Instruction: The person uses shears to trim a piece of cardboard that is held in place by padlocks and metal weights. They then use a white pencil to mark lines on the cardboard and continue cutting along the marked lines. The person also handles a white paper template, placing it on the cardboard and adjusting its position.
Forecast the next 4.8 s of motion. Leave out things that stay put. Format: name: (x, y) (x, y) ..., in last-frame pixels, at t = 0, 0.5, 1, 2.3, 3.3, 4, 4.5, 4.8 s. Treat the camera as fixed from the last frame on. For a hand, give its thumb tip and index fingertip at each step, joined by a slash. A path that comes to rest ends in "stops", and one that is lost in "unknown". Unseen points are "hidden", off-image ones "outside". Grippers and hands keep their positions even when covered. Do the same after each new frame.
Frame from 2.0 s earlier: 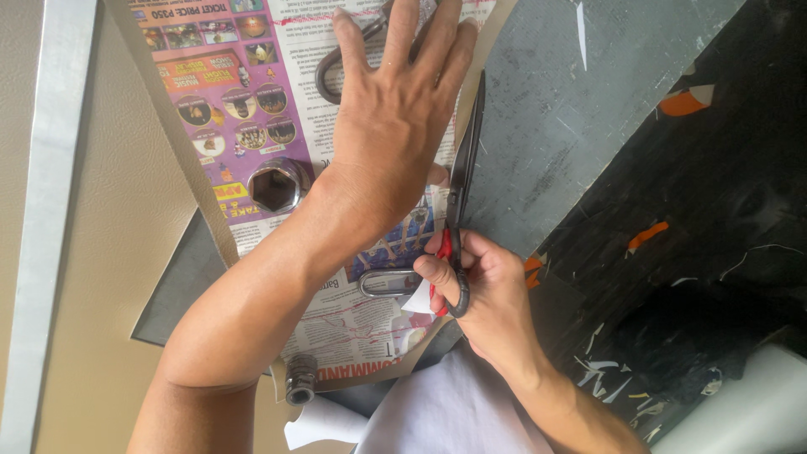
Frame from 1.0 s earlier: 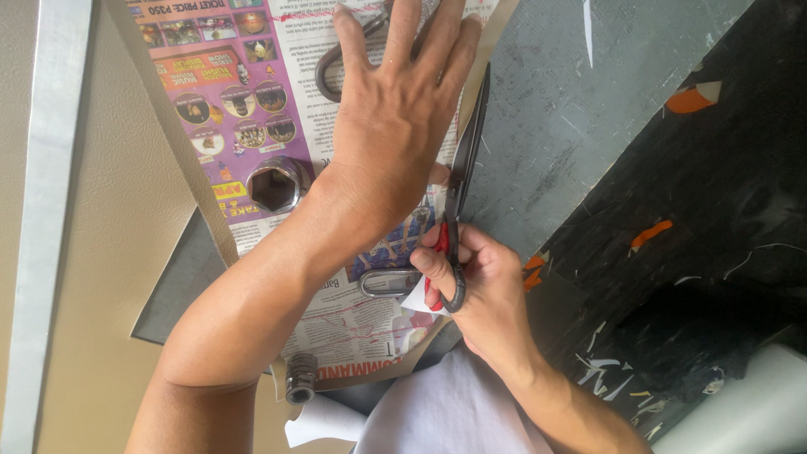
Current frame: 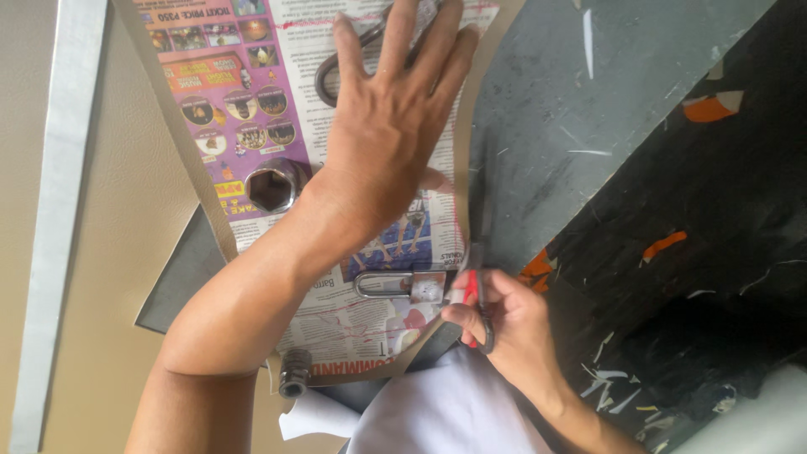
red and black shears: (477, 240) (668, 168) outside hidden hidden hidden hidden hidden
rusty brown padlock: (372, 53) (372, 53) (372, 53) (372, 53) outside hidden hidden hidden
large chrome hex socket: (274, 187) (274, 187) (274, 187) (274, 187) (431, 55) hidden hidden hidden
narrow chrome socket: (294, 375) (294, 375) (294, 375) (391, 309) hidden hidden hidden hidden
dark round metal weight: hidden (285, 41) (285, 41) (337, 2) hidden hidden outside outside
left hand: (437, 188)/(467, 29) (499, 195)/(453, 92) outside (397, 293)/(398, 306) outside/(427, 38) unknown
right hand: (450, 305)/(459, 288) (602, 238)/(608, 211) outside outside outside unknown

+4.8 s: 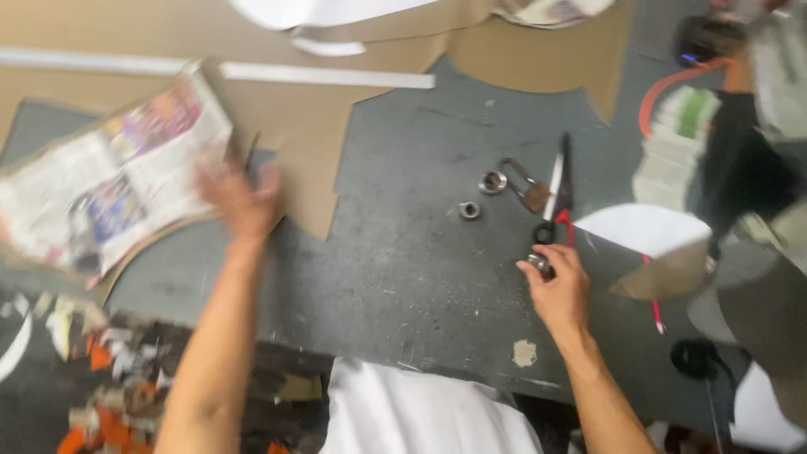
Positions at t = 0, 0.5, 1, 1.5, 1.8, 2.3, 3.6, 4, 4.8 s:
newspaper pattern template: (116, 177) (116, 177) (116, 177) (116, 177) (105, 197) (161, 198) (414, 222) (371, 214) (284, 164)
tan cut panel with white backing: (124, 179) (124, 179) (124, 179) (124, 179) (111, 199) (169, 195) (379, 194) (341, 196) (377, 232)
rusty brown padlock: (527, 188) (527, 188) (527, 188) (527, 188) (527, 188) (540, 162) (524, 112) stops
silver padlock: (83, 246) (76, 228) (248, 212) (443, 114) stops
large chrome hex socket: (493, 182) (493, 182) (493, 182) (493, 182) (493, 182) (494, 165) (494, 102) stops
narrow chrome socket: (469, 211) (469, 211) (469, 211) (469, 211) (469, 211) (480, 192) (490, 125) stops
dark round metal weight: (538, 264) (541, 255) (548, 266) (541, 259) (550, 252) (565, 246) stops
white pencil: (554, 187) (554, 187) (554, 187) (554, 187) (554, 187) (554, 187) (564, 154) (562, 151) (489, 252)
left hand: (269, 173)/(221, 147) (111, 243)/(76, 235) (264, 223)/(247, 204) (351, 181)/(330, 147) (225, 193)/(191, 175) (229, 191)/(226, 195) (501, 254)/(492, 224) (334, 209)/(313, 176) (252, 139)/(249, 116)
right hand: (525, 264)/(542, 247) (529, 259)/(547, 236) (537, 261)/(558, 239) (533, 254)/(554, 231) (535, 243)/(561, 222) (458, 193)/(477, 157) (535, 181)/(540, 163) (548, 177)/(561, 154) (479, 247)/(479, 246)

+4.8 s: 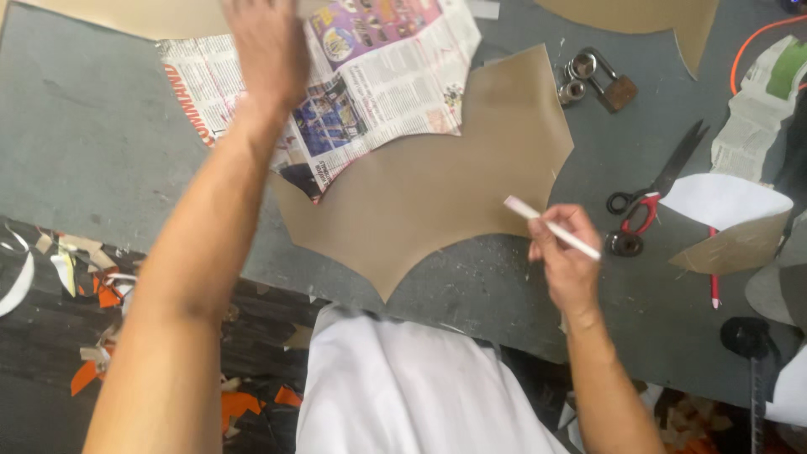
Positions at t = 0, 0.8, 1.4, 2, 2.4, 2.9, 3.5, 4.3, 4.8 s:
tan cut panel with white backing: (429, 183) (451, 188) (451, 184) (451, 184) (473, 202) (467, 209) stops
white pencil: (552, 228) (467, 269) (483, 267) (512, 259) (507, 218) (371, 237) (400, 221) (393, 221) (389, 217)
left hand: (308, 43)/(310, 11) (425, 272)/(461, 191) (428, 274)/(462, 190) (436, 273)/(474, 188) (451, 254)/(460, 195) (343, 241)/(340, 173) (344, 240)/(343, 173) (349, 242)/(347, 168) (345, 247)/(341, 173)
right hand: (542, 221)/(541, 219) (452, 253)/(447, 237) (463, 255)/(458, 243) (500, 241)/(498, 229) (484, 199)/(484, 180) (354, 223)/(346, 211) (381, 216)/(380, 207) (373, 217)/(367, 205) (365, 219)/(356, 211)

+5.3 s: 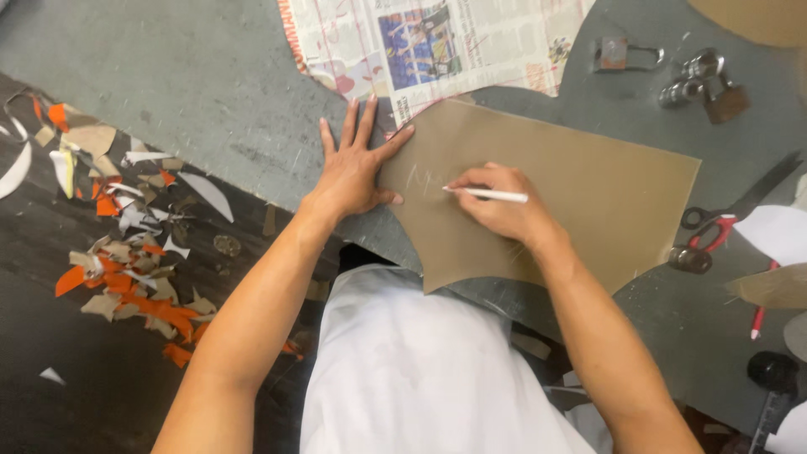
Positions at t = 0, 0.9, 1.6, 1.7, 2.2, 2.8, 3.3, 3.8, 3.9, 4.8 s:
newspaper pattern template: (429, 40) (429, 40) (429, 40) (429, 40) (429, 40) (429, 40) outside (652, 126) (646, 210) (678, 367)
white pencil: (487, 193) (481, 183) (605, 240) (602, 227) (604, 240) (604, 264) (608, 282) (687, 290) (692, 320) (740, 370)
left hand: (393, 208)/(410, 129) (395, 207)/(409, 128) (474, 191)/(494, 145) (528, 226)/(563, 167) (530, 232)/(578, 162) (537, 140)/(542, 90) (412, 42)/outside (594, 278)/(658, 251) (620, 337)/(676, 323) (667, 364)/(647, 344)
right hand: (459, 188)/(452, 180) (467, 178)/(463, 168) (588, 216)/(590, 203) (583, 206)/(587, 193) (581, 215)/(577, 205) (580, 251)/(576, 242) (585, 261)/(581, 246) (685, 270)/(666, 237) (668, 267)/(663, 244) (712, 344)/(715, 333)

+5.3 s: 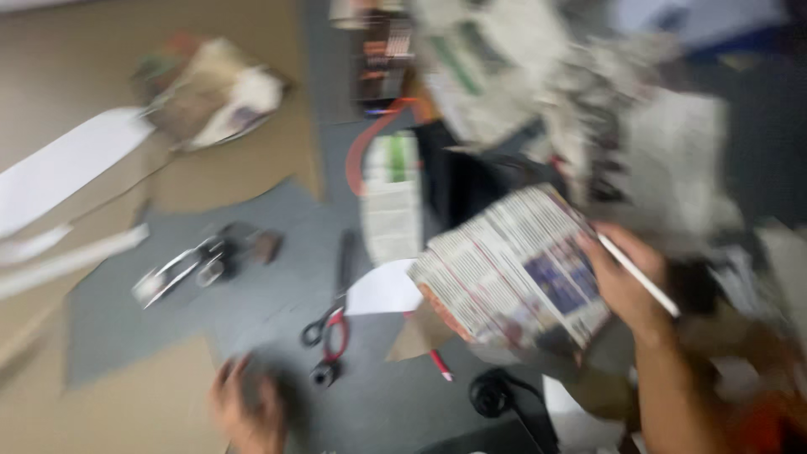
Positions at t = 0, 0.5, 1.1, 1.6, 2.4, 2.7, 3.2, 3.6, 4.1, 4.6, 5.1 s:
newspaper pattern template: (517, 271) (713, 179) (630, 96) hidden hidden hidden hidden hidden hidden hidden hidden
tan cut panel with white backing: (139, 404) (139, 404) (139, 404) (170, 404) (166, 364) (172, 356) (204, 332) (214, 297) (214, 319) (218, 319) (234, 347)
white pencil: (638, 275) (787, 190) (657, 134) (525, 216) (236, 396) (253, 360) (322, 368) (307, 374) (253, 404) (287, 384) (319, 374)
left hand: (269, 373)/(256, 353) (282, 367)/(262, 352) (321, 340)/(296, 329) (285, 350)/(270, 336) (32, 447)/(4, 447) (21, 431)/outside (185, 304)/(177, 257) (175, 292)/(144, 260) (156, 329)/(117, 298) (151, 315)/(132, 293) (160, 357)/(142, 335)
right hand: (584, 241)/(588, 229) (780, 179)/(794, 163) (645, 130)/(651, 116) unknown

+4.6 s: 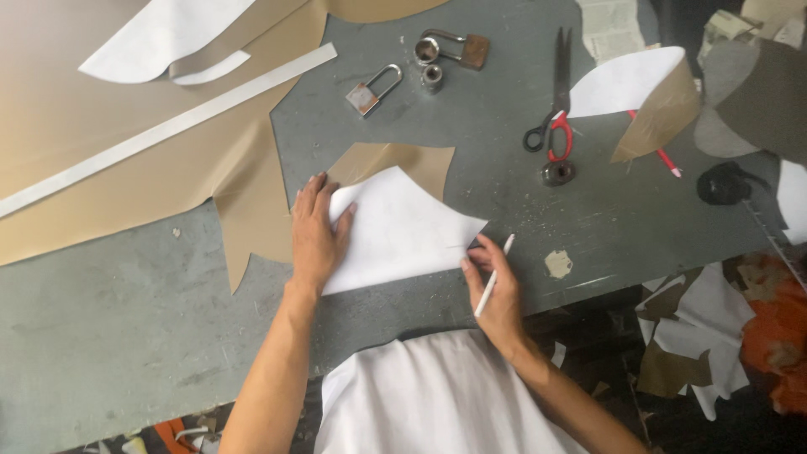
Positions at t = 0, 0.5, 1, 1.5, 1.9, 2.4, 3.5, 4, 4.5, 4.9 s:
tan cut panel with white backing: (397, 221) (413, 247) (395, 239) (401, 238) (393, 238) (396, 238) (393, 247) (323, 219) (434, 216) (442, 242)
white pencil: (494, 275) (526, 266) (493, 238) (504, 249) (474, 265) (475, 266) (470, 267) (453, 267) (534, 240) (503, 260)
left hand: (351, 207)/(333, 184) (363, 247)/(346, 226) (340, 241)/(330, 233) (338, 234)/(330, 211) (334, 236)/(335, 202) (332, 233)/(336, 202) (357, 227)/(346, 204) (411, 275)/(398, 220) (382, 214)/(364, 185) (385, 258)/(367, 227)
right hand: (465, 265)/(479, 236) (496, 261)/(498, 240) (464, 234)/(468, 211) (475, 240)/(479, 218) (451, 261)/(450, 237) (452, 262)/(450, 239) (445, 264)/(446, 239) (404, 255)/(390, 236) (499, 232)/(511, 202) (475, 257)/(482, 226)

